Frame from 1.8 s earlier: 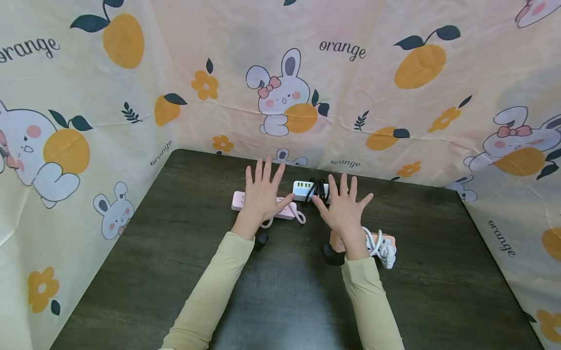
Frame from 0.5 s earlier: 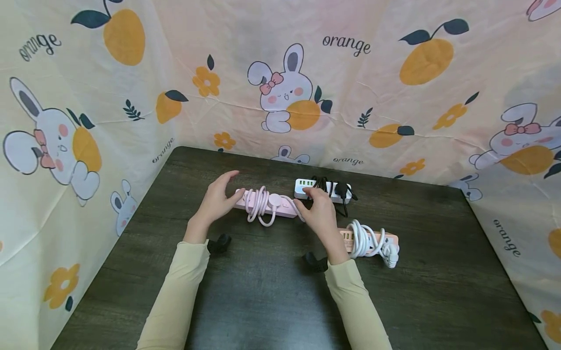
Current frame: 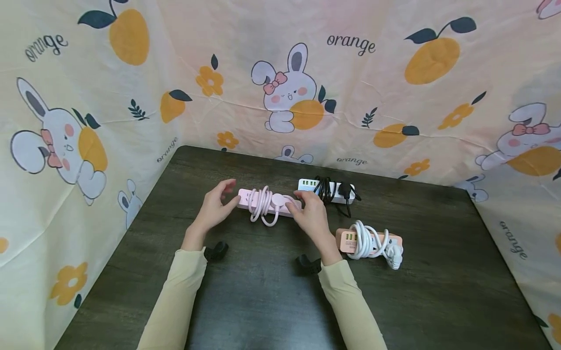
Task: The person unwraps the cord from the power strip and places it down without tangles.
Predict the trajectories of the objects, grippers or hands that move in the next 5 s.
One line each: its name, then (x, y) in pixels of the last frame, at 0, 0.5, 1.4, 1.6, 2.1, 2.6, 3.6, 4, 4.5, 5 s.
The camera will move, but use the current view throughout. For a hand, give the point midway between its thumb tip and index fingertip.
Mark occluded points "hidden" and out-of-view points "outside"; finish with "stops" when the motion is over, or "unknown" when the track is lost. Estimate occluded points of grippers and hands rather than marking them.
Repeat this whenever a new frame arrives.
pink power strip with cord: (269, 203) (267, 202) (267, 203) (267, 203) (266, 209) (266, 207) (297, 192) (307, 190) (313, 191) (318, 194)
left hand: (237, 189) (238, 194) (247, 198) (249, 201) (246, 207) (243, 207) (272, 190) (282, 189) (290, 190) (295, 193)
right hand: (290, 199) (281, 199) (280, 201) (280, 201) (282, 199) (286, 192) (317, 186) (321, 187) (326, 188) (328, 195)

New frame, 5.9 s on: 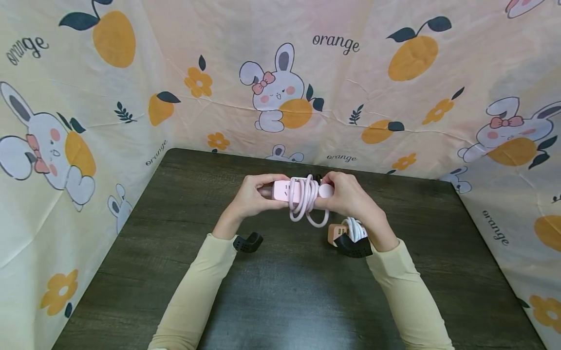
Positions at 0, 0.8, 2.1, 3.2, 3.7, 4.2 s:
pink power strip with cord: (309, 193) (307, 190) (296, 181) (294, 186) (291, 182) (284, 173)
left hand: (287, 193) (284, 189) (269, 183) (264, 186) (261, 185) (254, 177)
right hand: (318, 195) (317, 190) (326, 204) (370, 161) (402, 180) (403, 235)

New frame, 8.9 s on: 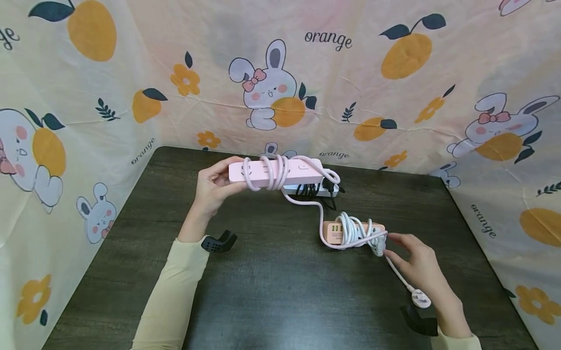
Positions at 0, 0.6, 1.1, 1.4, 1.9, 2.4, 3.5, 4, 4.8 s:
pink power strip with cord: (275, 172) (275, 172) (272, 172) (270, 175) (265, 168) (264, 167) (263, 170) (262, 168) (258, 173)
left hand: (244, 173) (243, 173) (239, 172) (237, 175) (234, 171) (232, 169) (233, 172) (233, 170) (228, 175)
right hand: (387, 246) (310, 206) (318, 197) (341, 183) (366, 196) (339, 208) (383, 204) (361, 204) (450, 171)

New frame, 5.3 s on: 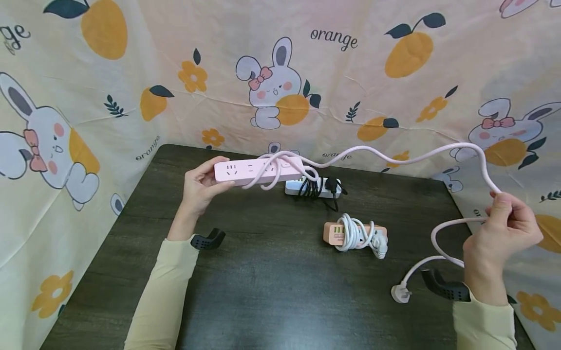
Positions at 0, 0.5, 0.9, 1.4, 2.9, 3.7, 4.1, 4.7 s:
pink power strip with cord: (259, 170) (245, 165) (234, 158) (233, 155) (242, 158) (243, 159) (244, 160) (240, 162)
left hand: (228, 173) (217, 169) (206, 161) (204, 158) (213, 160) (214, 161) (214, 162) (208, 163)
right hand: (500, 191) (519, 209) (496, 230) (454, 246) (406, 234) (292, 201) (279, 191) (295, 176)

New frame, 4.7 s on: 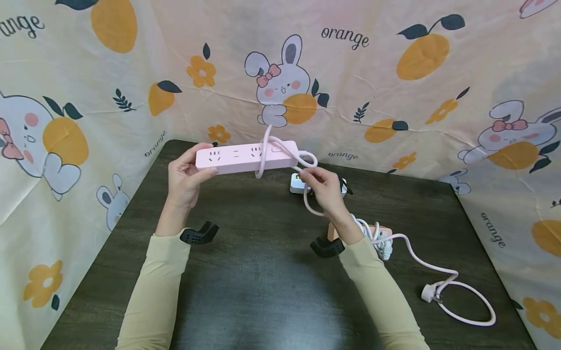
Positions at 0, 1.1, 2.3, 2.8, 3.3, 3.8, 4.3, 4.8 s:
pink power strip with cord: (246, 157) (238, 150) (181, 170) (175, 173) (177, 181) (177, 186) (177, 194) (177, 197)
left hand: (215, 158) (206, 152) (150, 173) (148, 178) (153, 184) (153, 190) (152, 204) (154, 208)
right hand: (301, 173) (315, 212) (376, 170) (320, 195) (281, 205) (276, 209) stops

